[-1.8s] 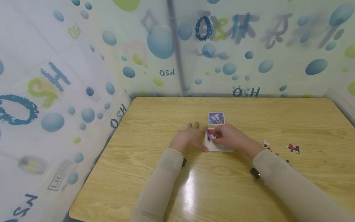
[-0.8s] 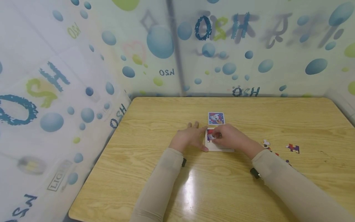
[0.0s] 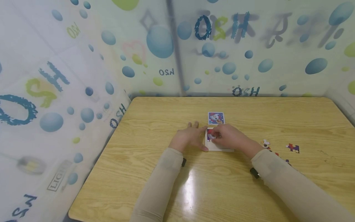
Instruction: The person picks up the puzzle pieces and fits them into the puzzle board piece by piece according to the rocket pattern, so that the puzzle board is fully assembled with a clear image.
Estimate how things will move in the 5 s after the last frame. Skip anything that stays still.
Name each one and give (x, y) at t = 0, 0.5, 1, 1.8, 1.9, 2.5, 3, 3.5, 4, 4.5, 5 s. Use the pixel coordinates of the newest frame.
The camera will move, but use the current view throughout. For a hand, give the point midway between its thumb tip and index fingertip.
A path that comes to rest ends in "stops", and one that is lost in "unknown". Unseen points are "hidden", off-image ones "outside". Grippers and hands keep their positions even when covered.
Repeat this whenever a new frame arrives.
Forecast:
right hand: (210, 140) (209, 140) (220, 127) (263, 127) (264, 130) (262, 144) (262, 141) stops

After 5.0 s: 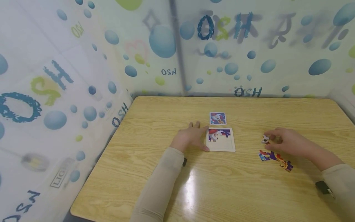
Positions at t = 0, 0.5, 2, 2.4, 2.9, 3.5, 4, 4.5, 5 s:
white dog-face puzzle piece: (266, 139) (267, 141) (221, 134) (218, 137) stops
right hand: (261, 141) (261, 142) (219, 136) (216, 139) (216, 139) (216, 140) (216, 140) (216, 140) (225, 131)

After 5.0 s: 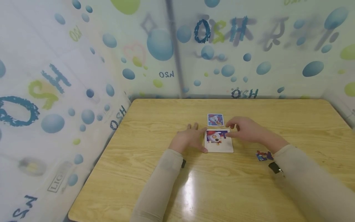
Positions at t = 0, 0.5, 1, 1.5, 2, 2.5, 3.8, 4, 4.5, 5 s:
red and purple puzzle piece with white tab: (292, 149) (292, 149) (292, 149) (292, 148) (292, 148) (292, 148) (270, 131) (254, 127) (227, 134) (225, 137)
right hand: (223, 132) (261, 129) (286, 140) (291, 147) (291, 150) (291, 150) (269, 134) (252, 130) (226, 135) (222, 139)

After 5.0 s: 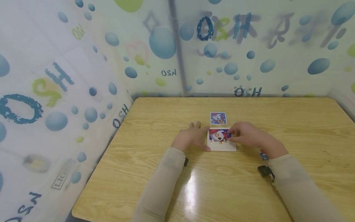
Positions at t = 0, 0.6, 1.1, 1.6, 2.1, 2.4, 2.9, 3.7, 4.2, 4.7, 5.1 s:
right hand: (225, 138) (225, 139) (225, 139) (223, 140) (223, 140) (224, 138) (241, 134) (261, 152) (259, 153) stops

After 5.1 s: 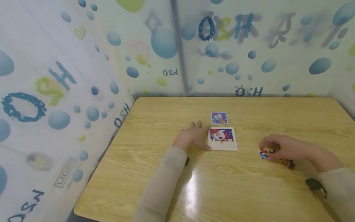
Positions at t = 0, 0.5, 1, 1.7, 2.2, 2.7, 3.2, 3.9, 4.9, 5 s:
blue and red corner puzzle piece: (265, 154) (264, 153) (251, 144) (227, 137) (218, 140) (214, 142) stops
right hand: (260, 153) (259, 154) (246, 145) (223, 139) (214, 142) (212, 144) (212, 146) (212, 143) (237, 148) (240, 148)

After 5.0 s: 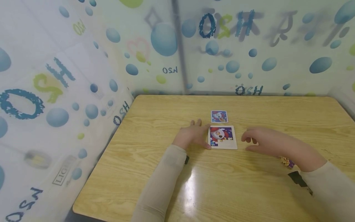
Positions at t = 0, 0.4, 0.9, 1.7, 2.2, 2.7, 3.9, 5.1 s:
purple and orange puzzle piece: (276, 156) (276, 156) (276, 153) (270, 149) (270, 150) (270, 150) (228, 140) (223, 142)
right hand: (240, 147) (253, 146) (270, 148) (267, 149) (268, 150) (269, 151) (226, 142) (221, 142)

